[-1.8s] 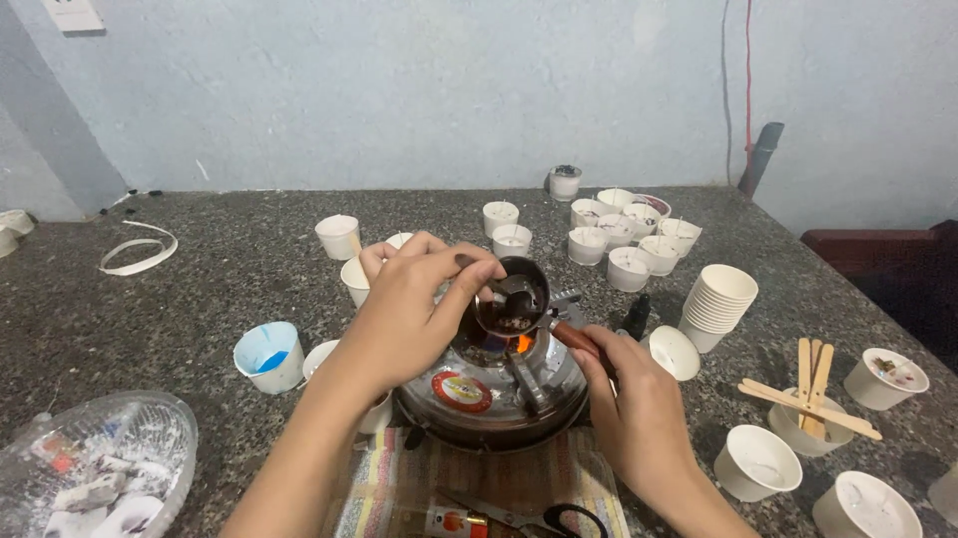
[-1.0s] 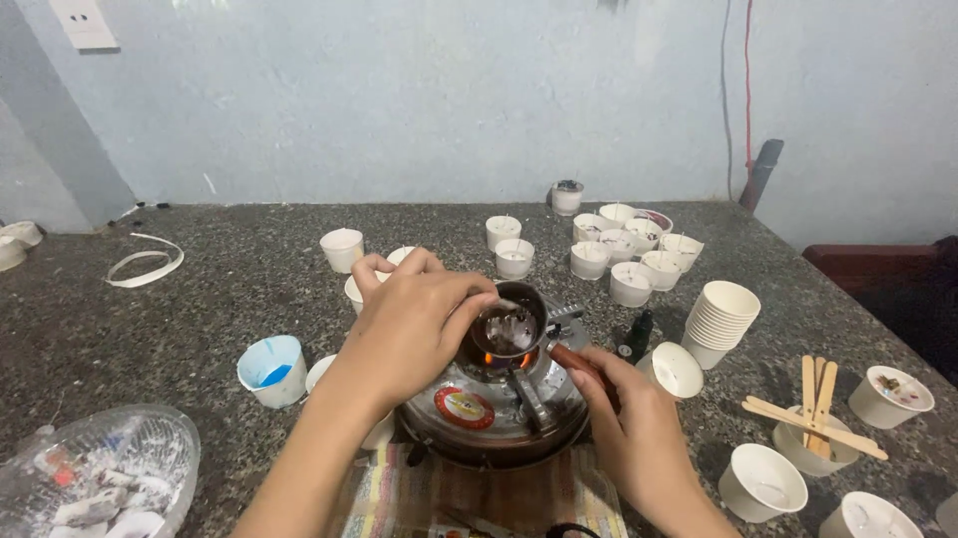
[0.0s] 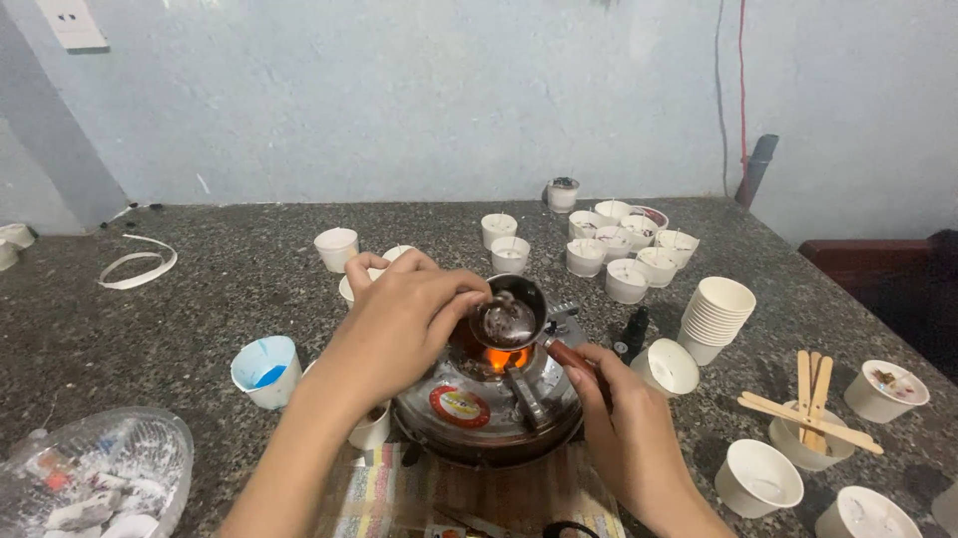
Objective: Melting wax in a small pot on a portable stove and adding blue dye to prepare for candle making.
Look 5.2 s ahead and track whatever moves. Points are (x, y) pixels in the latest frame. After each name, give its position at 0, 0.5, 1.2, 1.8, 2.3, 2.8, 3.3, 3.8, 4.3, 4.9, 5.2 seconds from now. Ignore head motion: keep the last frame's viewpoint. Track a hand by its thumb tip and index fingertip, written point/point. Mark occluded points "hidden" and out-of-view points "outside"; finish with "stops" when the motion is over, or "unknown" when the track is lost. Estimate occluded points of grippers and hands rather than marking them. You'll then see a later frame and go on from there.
metal spoon: (489, 305) (489, 302) (472, 302) (477, 288) (459, 296) (462, 287) (467, 271) (467, 299) (476, 296) (467, 277) (480, 310)
left hand: (474, 297)/(489, 300) (476, 297)/(496, 295) (443, 278)/(469, 285) (461, 265)/(488, 277) (433, 267)/(458, 285) (420, 261)/(445, 265) (439, 253)/(464, 262) (453, 272)/(472, 291) (442, 273)/(468, 278) (444, 256)/(465, 264) (480, 285)/(495, 302)
right hand: (576, 370)/(565, 357) (571, 371)/(563, 357) (574, 370)/(565, 352) (572, 371)/(565, 352) (577, 370)/(575, 345) (579, 369)/(578, 344) (576, 368)/(577, 348) (576, 374)/(580, 343) (580, 369)/(578, 347) (574, 367)/(562, 360) (569, 387)/(554, 363)

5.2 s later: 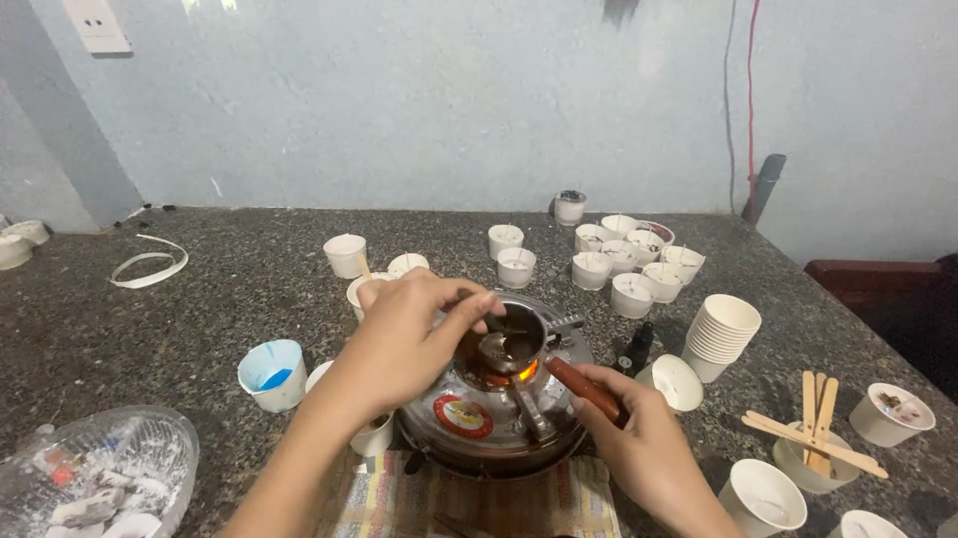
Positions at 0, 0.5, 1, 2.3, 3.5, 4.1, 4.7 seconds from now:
metal spoon: (489, 321) (496, 328) (485, 317) (499, 328) (503, 324) (507, 332) (493, 329)
left hand: (490, 297)/(504, 314) (495, 312)/(501, 319) (482, 292)/(483, 308) (492, 318)/(494, 326) (495, 324)/(491, 339) (503, 334)/(488, 340) (488, 322)/(485, 326)
right hand: (574, 402)/(559, 376) (572, 397)/(554, 369) (575, 401)/(562, 367) (573, 391)/(552, 354) (570, 395)/(557, 359) stops

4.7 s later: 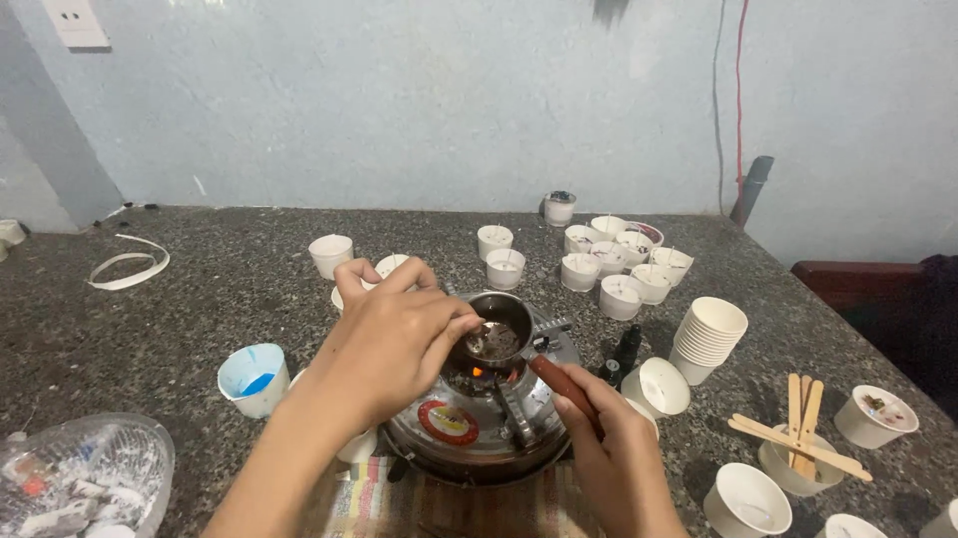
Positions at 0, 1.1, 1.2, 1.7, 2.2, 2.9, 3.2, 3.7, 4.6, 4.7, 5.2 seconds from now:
metal spoon: (477, 332) (472, 327) (465, 322) (490, 328) (467, 319) (473, 309) (474, 316) (480, 322) stops
left hand: (472, 325)/(469, 329) (469, 317)/(471, 317) (458, 310)/(462, 325) (480, 323)/(490, 320) (461, 294)/(475, 316) (463, 298)/(468, 304) (469, 300)/(471, 313) (475, 311)/(475, 327) (480, 317)/(480, 333) (476, 315)/(478, 329) (473, 314)/(481, 315)

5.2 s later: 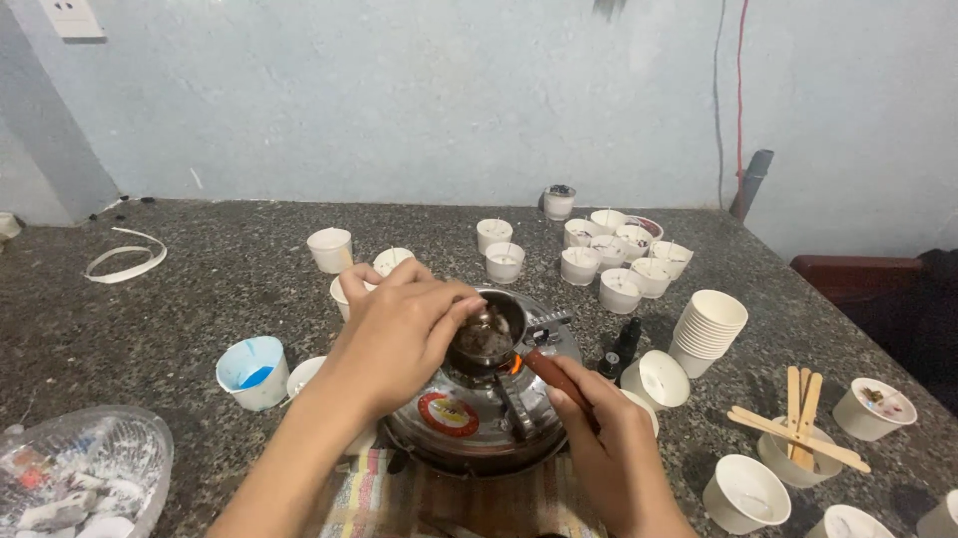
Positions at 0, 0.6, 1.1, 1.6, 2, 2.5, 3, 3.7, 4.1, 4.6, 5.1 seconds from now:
left hand: (473, 307)/(481, 307) (464, 287)/(471, 319) (468, 283)/(479, 312) (472, 288)/(489, 300) (463, 289)/(471, 290) (469, 296)/(474, 304) (470, 292)/(474, 325) (465, 296)/(470, 313) (479, 299)/(490, 330) (473, 295)/(487, 308) (476, 308)/(486, 310)

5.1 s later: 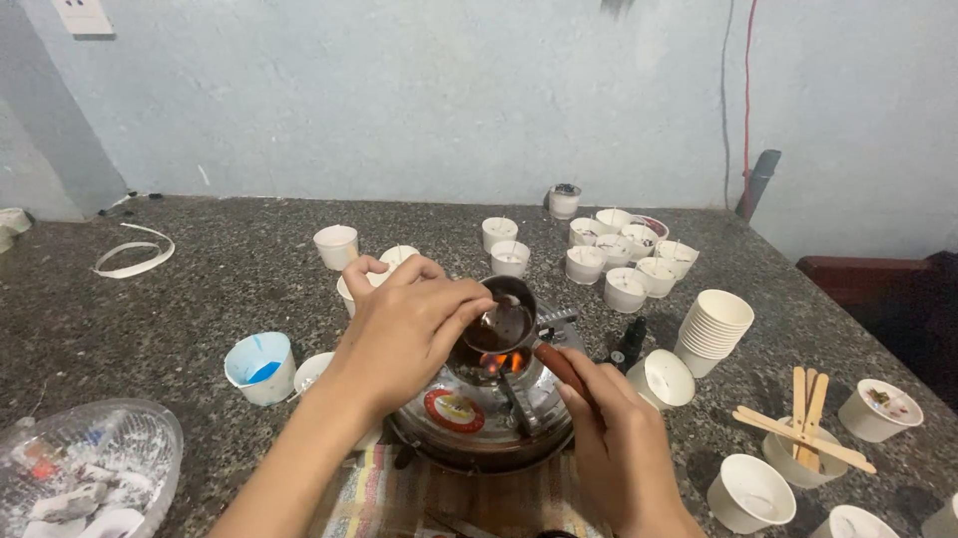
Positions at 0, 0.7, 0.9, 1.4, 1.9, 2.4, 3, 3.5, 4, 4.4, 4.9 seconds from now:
metal spoon: (491, 312) (480, 302) (488, 311) (490, 301) (484, 323) (486, 310) (488, 314) (491, 306) (479, 319) (484, 311) (457, 301)
left hand: (483, 305)/(492, 307) (474, 292)/(483, 299) (484, 299)/(498, 297) (476, 298)/(485, 301) (480, 297)/(492, 323) (478, 298)/(492, 303) (482, 305)/(494, 309) (479, 304)/(485, 309) (474, 291)/(484, 321) (474, 298)/(489, 294) (428, 284)/(452, 295)

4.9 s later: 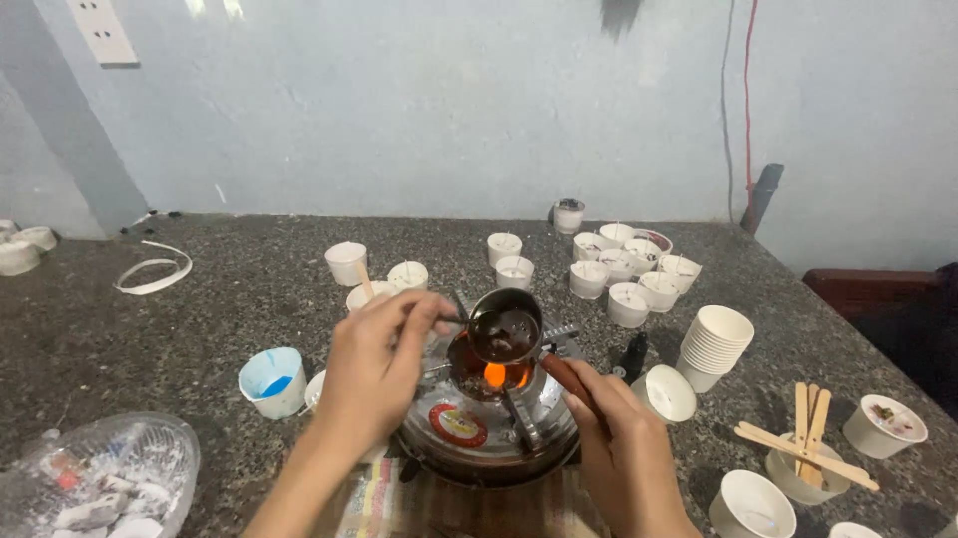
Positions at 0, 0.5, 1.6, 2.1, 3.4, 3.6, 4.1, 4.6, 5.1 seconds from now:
metal spoon: (460, 321) (471, 343) (449, 325) (469, 349) (461, 332) (483, 362) (461, 349) (473, 344) (459, 332)
left hand: (432, 306)/(456, 315) (442, 347)/(458, 342) (411, 331)/(440, 327) (446, 357)/(462, 349) (426, 348)/(449, 333) (453, 365)/(472, 359) (432, 352)/(450, 349) (418, 343)/(446, 340) (426, 339)/(450, 331)

